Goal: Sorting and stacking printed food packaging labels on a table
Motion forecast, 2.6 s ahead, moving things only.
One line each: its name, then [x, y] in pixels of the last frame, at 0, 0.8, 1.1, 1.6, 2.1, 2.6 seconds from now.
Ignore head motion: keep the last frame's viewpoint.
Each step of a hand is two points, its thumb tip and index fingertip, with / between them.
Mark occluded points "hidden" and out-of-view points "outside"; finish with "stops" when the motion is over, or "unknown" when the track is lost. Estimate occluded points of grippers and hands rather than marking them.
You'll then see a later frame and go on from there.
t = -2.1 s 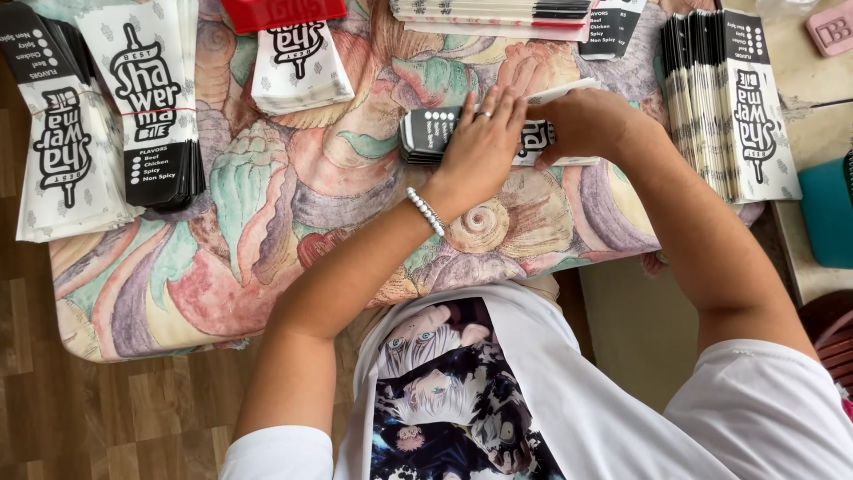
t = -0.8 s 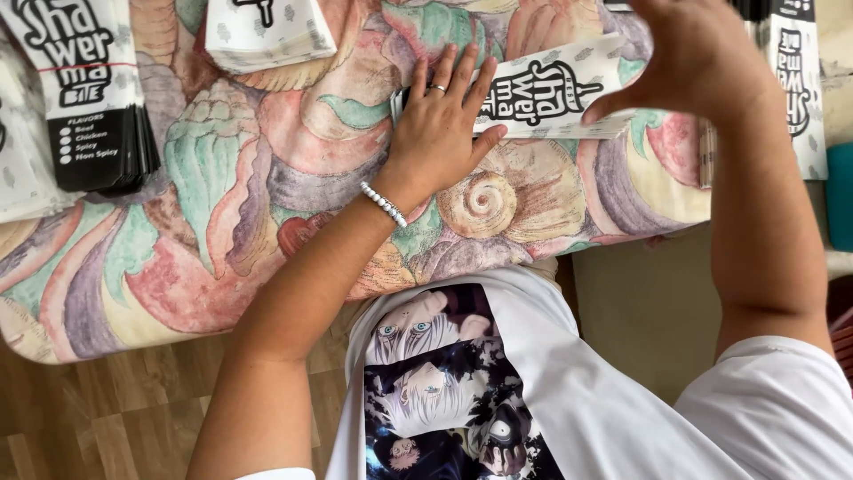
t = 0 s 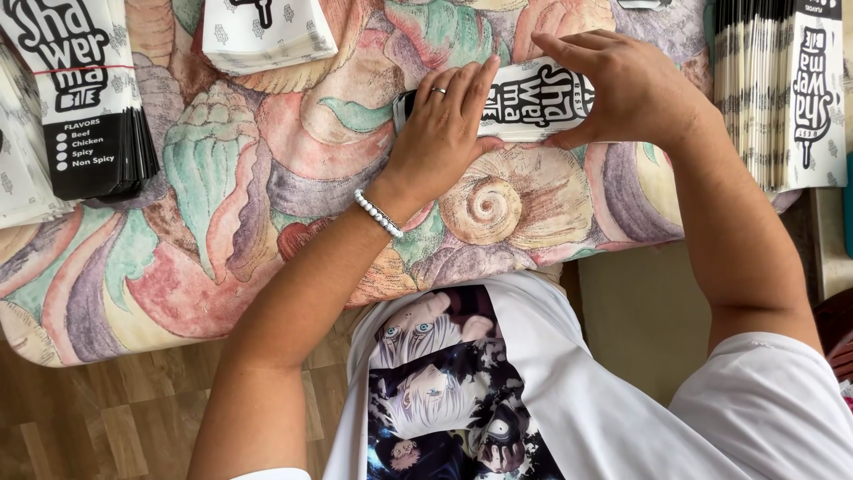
left hand: [506, 146]/[495, 59] [497, 148]/[488, 46] [494, 151]/[478, 39] [493, 147]/[480, 41] [494, 149]/[477, 42] [502, 137]/[488, 67]
right hand: [558, 143]/[536, 37] [557, 147]/[542, 45] [568, 146]/[555, 34] [587, 147]/[575, 29] [501, 105]/[506, 58] [498, 130]/[497, 69]

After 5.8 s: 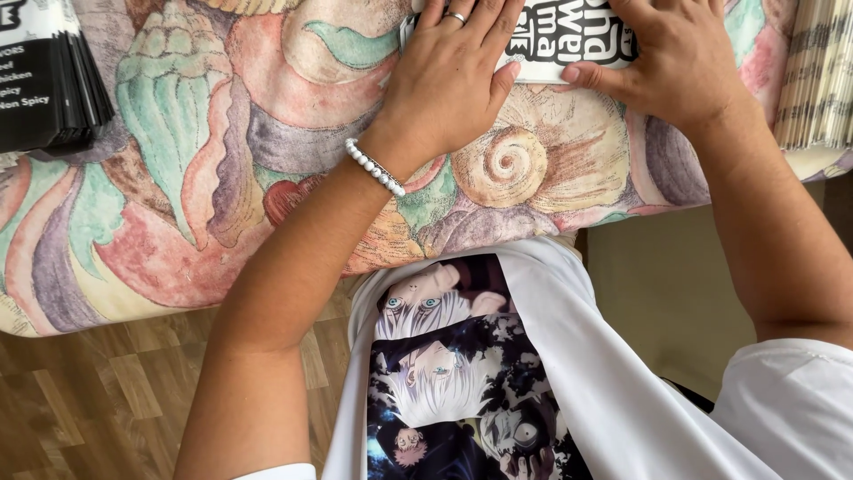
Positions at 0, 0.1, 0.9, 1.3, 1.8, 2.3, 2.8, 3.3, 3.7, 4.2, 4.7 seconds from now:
stack of black-and-white shawarma wrappers: [549, 33] [549, 32] [557, 32] [558, 21] [556, 17] [556, 26] [552, 30] [541, 41] outside outside outside
left hand: [524, 65]/outside [523, 65]/outside [530, 71]/outside [532, 65]/outside [495, 62]/outside [522, 96]/outside [481, 101]/outside [466, 45]/outside outside outside outside
right hand: [566, 77]/[606, 4] [566, 78]/outside [567, 78]/outside [576, 65]/outside [581, 61]/outside [562, 81]/outside [560, 88]/outside [553, 1]/outside outside outside outside

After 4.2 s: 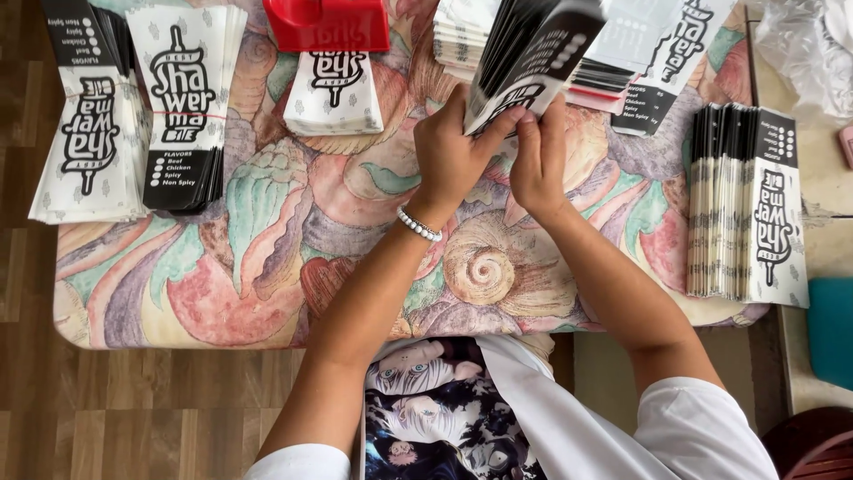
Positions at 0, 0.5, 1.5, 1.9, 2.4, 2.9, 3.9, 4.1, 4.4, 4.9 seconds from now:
stack of black-and-white shawarma wrappers: [522, 73] [521, 92] [457, 133] [495, 145] stops
stack of black-and-white shawarma wrappers: [333, 69] [333, 69] [330, 54] [333, 53] [336, 60] [329, 51] [332, 53] [332, 55] [327, 58] [299, 73]
left hand: [518, 112]/[484, 106] [499, 130]/[497, 115] [305, 51]/[251, 19] [321, 62]/[276, 50] [318, 57]/[305, 68] [300, 62]/[303, 60] [307, 61]/[304, 69] [320, 60]/[298, 62] [310, 61]/[287, 58] [282, 76]/[263, 79]
right hand: [529, 110]/[522, 91] [536, 104]/[529, 101] [474, 118]/[468, 108] [437, 86]/[466, 44] [366, 79]/[383, 92] [370, 75]/[374, 79] [373, 77]/[376, 83] [372, 78]/[374, 85] [366, 84]/[366, 89] [336, 98]/[345, 96]

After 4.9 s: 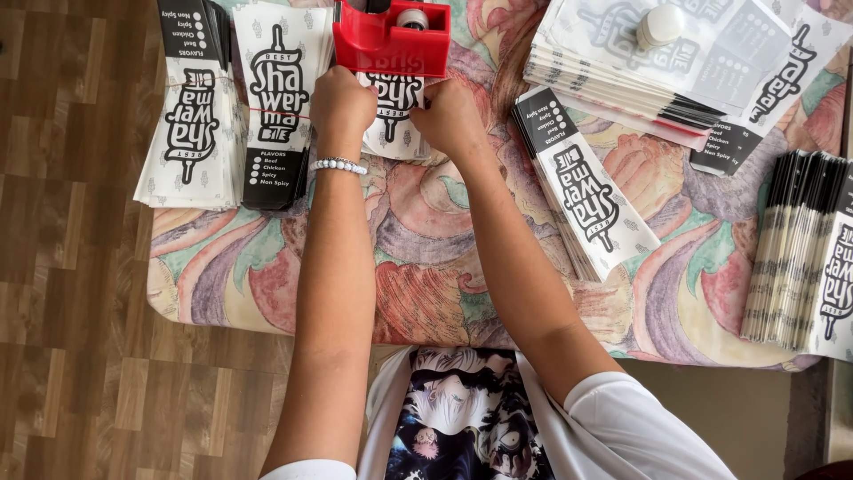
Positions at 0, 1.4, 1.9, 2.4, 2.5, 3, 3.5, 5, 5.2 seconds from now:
stack of black-and-white shawarma wrappers: [580, 183] [580, 183] [580, 183] [580, 183] [580, 183] [580, 183] [581, 185] [602, 182] [598, 181]
red tape dispenser: [392, 37] [398, 45] [395, 24] [403, 24] [402, 29] [397, 40] stops
left hand: [373, 88]/[354, 88] [429, 120]/[398, 96] [433, 117]/[375, 83] [427, 113]/[371, 78] [422, 115]/[372, 76] [430, 99]/[376, 81] [515, 147]/[482, 131] [615, 227]/[558, 142] [613, 223]/[555, 146]
right hand: [426, 116]/[438, 118] [421, 77]/[442, 31] [416, 60]/[436, 1] [422, 58]/outside [422, 60]/[441, 4] [420, 88]/[443, 9] [599, 180]/[615, 151] [581, 221]/[584, 200] [580, 224]/[579, 201]

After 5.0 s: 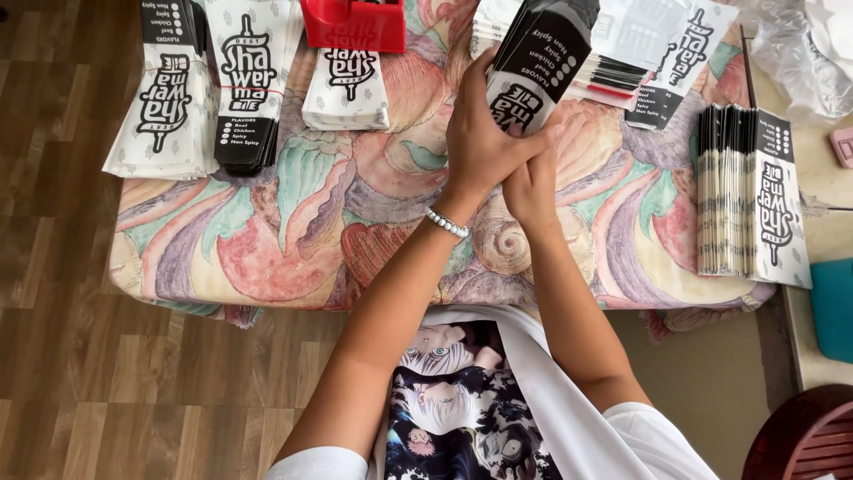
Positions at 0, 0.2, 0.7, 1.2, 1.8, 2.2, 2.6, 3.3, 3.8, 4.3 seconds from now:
stack of black-and-white shawarma wrappers: [530, 77] [528, 81] [511, 103] [526, 92] [455, 98] [475, 74] [465, 95] [498, 76] [462, 95] [442, 10]
left hand: [552, 131]/[490, 53] [550, 128]/[489, 59] [548, 126]/[509, 79] [552, 134]/[504, 87] [476, 134]/[490, 92] [518, 74]/[467, 66] [451, 66]/[447, 62] [450, 65]/[412, 17] [446, 101]/[432, 53] [432, 35]/outside
right hand: [519, 123]/[520, 103] [521, 132]/[518, 114] [493, 161]/[530, 120] [495, 163]/[502, 135] [541, 145]/[519, 107] [493, 158]/[509, 114] [486, 146]/[492, 107] [526, 60]/[507, 70] [498, 117]/[474, 115] [454, 48]/[452, 38]

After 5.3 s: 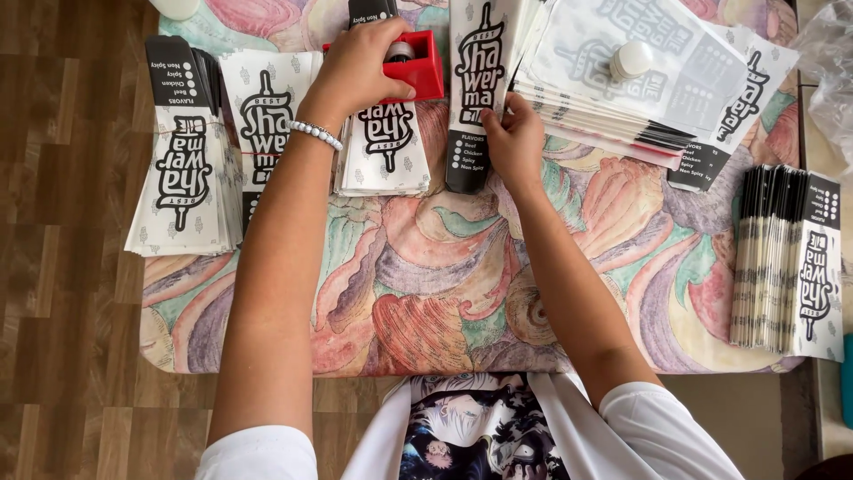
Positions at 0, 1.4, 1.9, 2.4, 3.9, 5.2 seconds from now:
stack of black-and-white shawarma wrappers: [480, 87] [445, 87] [453, 99] stops
left hand: [411, 98]/[408, 43] [406, 101]/[422, 36] [431, 125]/[364, 69] [419, 172]/[350, 102] [420, 143]/[375, 118] [425, 137]/[371, 114]
right hand: [486, 113]/[485, 111] [448, 120]/[471, 87] [458, 126]/[470, 154] [445, 135]/[471, 141] [466, 125]/[472, 124] [460, 117]/[479, 128]

